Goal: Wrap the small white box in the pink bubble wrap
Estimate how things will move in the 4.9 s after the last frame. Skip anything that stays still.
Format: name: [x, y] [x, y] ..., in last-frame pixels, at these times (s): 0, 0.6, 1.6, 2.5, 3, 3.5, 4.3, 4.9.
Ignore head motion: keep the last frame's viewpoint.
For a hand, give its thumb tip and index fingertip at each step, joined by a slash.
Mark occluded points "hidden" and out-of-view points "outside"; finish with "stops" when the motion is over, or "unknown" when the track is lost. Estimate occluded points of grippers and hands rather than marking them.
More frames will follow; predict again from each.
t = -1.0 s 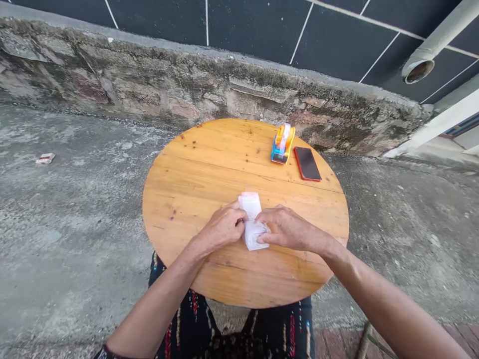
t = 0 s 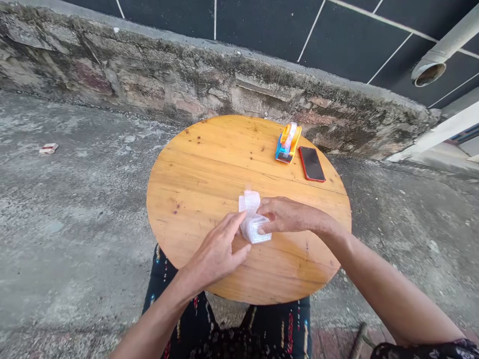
pink bubble wrap sheet: [253, 217] [253, 217] [251, 219] [253, 212] [254, 222] [257, 236] stops
small white box with red logo: [257, 228] [258, 232] [254, 225] [253, 209] [254, 219] [257, 236] stops
left hand: [244, 244]/[250, 212] [255, 242]/[262, 222] [236, 236]/[252, 212] [249, 215]/[248, 216] [250, 218]/[244, 228] [252, 241]/[253, 222] stops

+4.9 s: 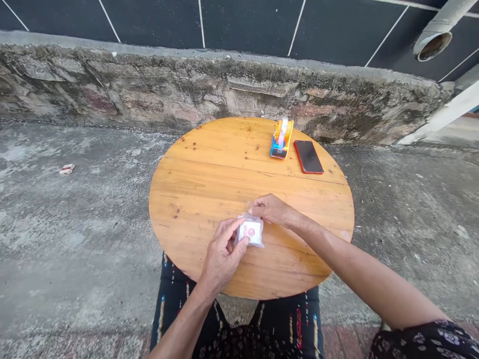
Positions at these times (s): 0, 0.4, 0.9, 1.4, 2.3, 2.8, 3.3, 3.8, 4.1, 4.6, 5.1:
left hand: [245, 238]/[245, 220] [245, 236]/[246, 219] [246, 236]/[246, 219] [246, 236]/[246, 218] [246, 235]/[245, 217] [247, 233]/[246, 217] [246, 234]/[246, 217] [247, 234]/[246, 217] [247, 234]/[246, 217] [248, 234]/[245, 217] [251, 243]/[248, 208]
right hand: [250, 212]/[254, 216] [250, 211]/[251, 214] [249, 211]/[251, 216] [251, 214]/[251, 221] [254, 224]/[249, 230] [258, 229]/[252, 228] [257, 230]/[252, 229] [269, 242]/[270, 212] [258, 252]/[260, 214] [258, 244]/[259, 216] [257, 246]/[260, 214]

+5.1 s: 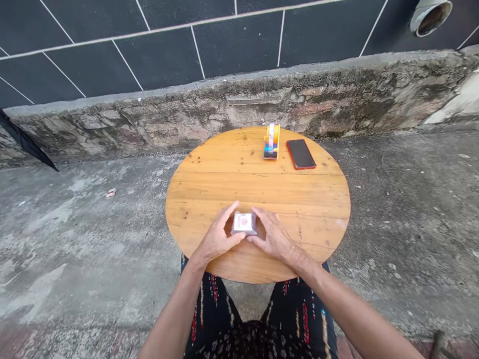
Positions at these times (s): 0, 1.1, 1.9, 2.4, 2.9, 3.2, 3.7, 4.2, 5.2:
pink bubble wrap sheet: [243, 223] [244, 223] [251, 216] stops
small white box with red logo: [243, 222] [244, 222] [251, 214] stops
left hand: [242, 232]/[238, 203] [241, 233]/[236, 202] [240, 226]/[240, 204] [241, 231]/[235, 201] [240, 231]/[235, 202] [239, 229]/[235, 202] [219, 220]/[217, 200] [220, 216]/[221, 204] [240, 227]/[238, 201]
right hand: [250, 236]/[250, 208] [251, 232]/[250, 209] [256, 225]/[259, 201] stops

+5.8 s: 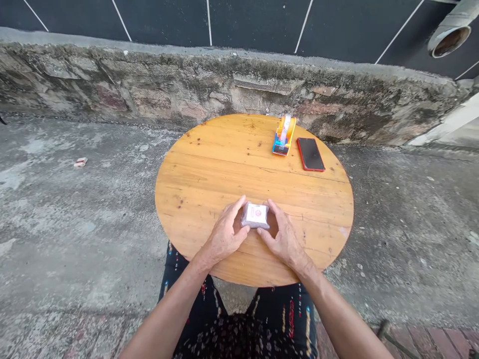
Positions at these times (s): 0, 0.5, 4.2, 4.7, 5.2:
left hand: [245, 227]/[245, 197] [245, 227]/[245, 196] [225, 211]/[227, 197] [222, 214]/[226, 200] [228, 214]/[231, 202]

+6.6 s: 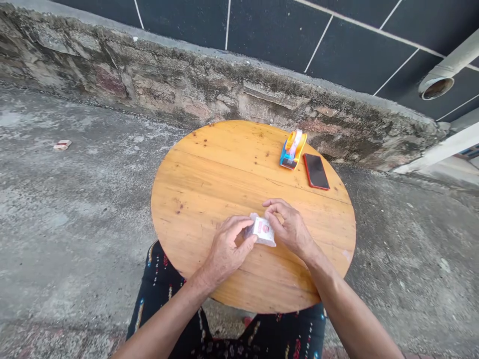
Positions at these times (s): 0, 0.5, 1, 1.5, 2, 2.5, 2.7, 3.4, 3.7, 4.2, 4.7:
pink bubble wrap sheet: [261, 229] [263, 227] [266, 226] [267, 221] [266, 222] [273, 226] [275, 228] [269, 224] [269, 225] [273, 225] [263, 220]
small white box with red logo: [262, 229] [262, 232] [262, 238] [260, 241] [261, 239] stops
left hand: [253, 236]/[257, 224] [252, 240]/[256, 224] [253, 248]/[263, 224] [250, 253]/[263, 237] [253, 253]/[263, 237] [254, 251]/[264, 237] [257, 254]/[265, 237] [270, 195]/[269, 186] [262, 194]/[266, 185] [277, 211]/[267, 207] [239, 202]/[234, 207]
right hand: [269, 213]/[267, 218] [278, 208]/[278, 213] [281, 193]/[282, 197] [286, 177]/[287, 181] [282, 203]/[274, 202] [296, 233]/[293, 241] [306, 237]/[296, 237] [281, 205]/[284, 207] [296, 208]/[295, 214] [298, 212]/[296, 217] [298, 213]/[296, 217]

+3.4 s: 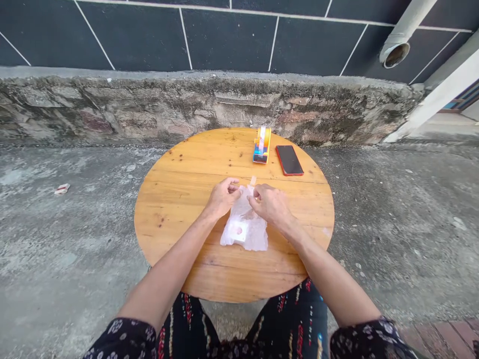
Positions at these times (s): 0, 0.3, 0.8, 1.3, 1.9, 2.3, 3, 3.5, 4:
pink bubble wrap sheet: [245, 218] [247, 219] [249, 219] [239, 216] [239, 210] [240, 207] [237, 221] [233, 224] [231, 225]
small white box with red logo: [238, 231] [238, 231] [238, 231] [238, 231] [239, 223] [241, 219] stops
left hand: [240, 191]/[239, 183] [236, 192]/[239, 183] [246, 204]/[238, 203] [211, 204]/[209, 210] [211, 198]/[212, 201] [211, 196]/[213, 200] [210, 195]/[211, 198] [209, 200]/[212, 194] [208, 201]/[212, 194]
right hand: [251, 198]/[255, 199] [267, 198]/[267, 203] [271, 201]/[271, 206] [272, 202]/[271, 206] [270, 194]/[269, 199] [269, 189]/[268, 191] [252, 286]/[248, 281] [235, 266]/[226, 265] [237, 268]/[230, 267]

